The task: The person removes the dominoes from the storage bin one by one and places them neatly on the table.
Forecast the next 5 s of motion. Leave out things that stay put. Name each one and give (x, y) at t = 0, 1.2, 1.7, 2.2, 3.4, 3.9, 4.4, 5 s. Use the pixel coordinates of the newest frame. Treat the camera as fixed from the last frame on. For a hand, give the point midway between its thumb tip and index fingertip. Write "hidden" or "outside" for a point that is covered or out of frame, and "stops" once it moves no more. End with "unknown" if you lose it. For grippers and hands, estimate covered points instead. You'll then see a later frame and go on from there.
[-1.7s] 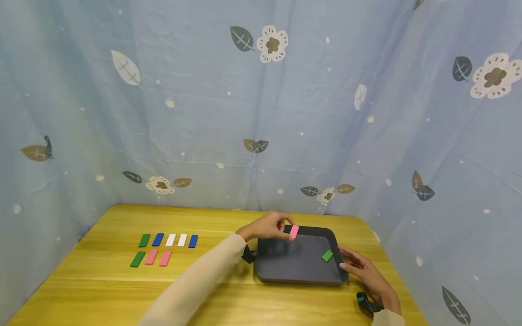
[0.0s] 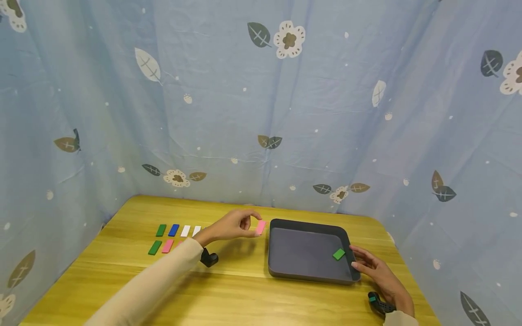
pink domino: (260, 227) (218, 238) (206, 242) (195, 242) (193, 246) stops
left hand: (258, 229) (215, 239) (203, 244) (192, 244) (192, 240) (220, 229) (249, 226) (281, 228)

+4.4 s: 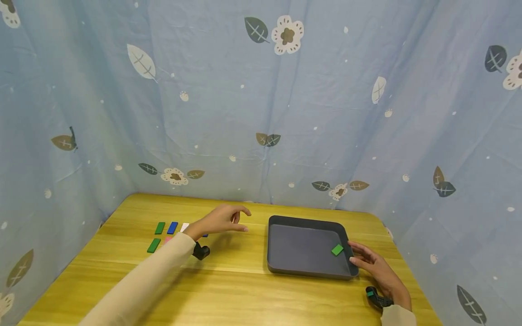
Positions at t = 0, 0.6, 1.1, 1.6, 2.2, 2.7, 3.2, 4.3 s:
left hand: (248, 224) (280, 225) (305, 234) (317, 233) (327, 242) (328, 247) (331, 251) (333, 256)

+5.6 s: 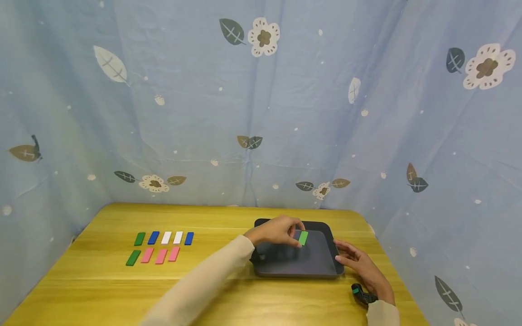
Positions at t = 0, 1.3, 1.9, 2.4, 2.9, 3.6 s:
green domino: (303, 238) (253, 238) (233, 245) (217, 251) (201, 254) (188, 258)
left hand: (301, 240) (251, 240) (231, 247) (214, 252) (198, 257) (186, 259)

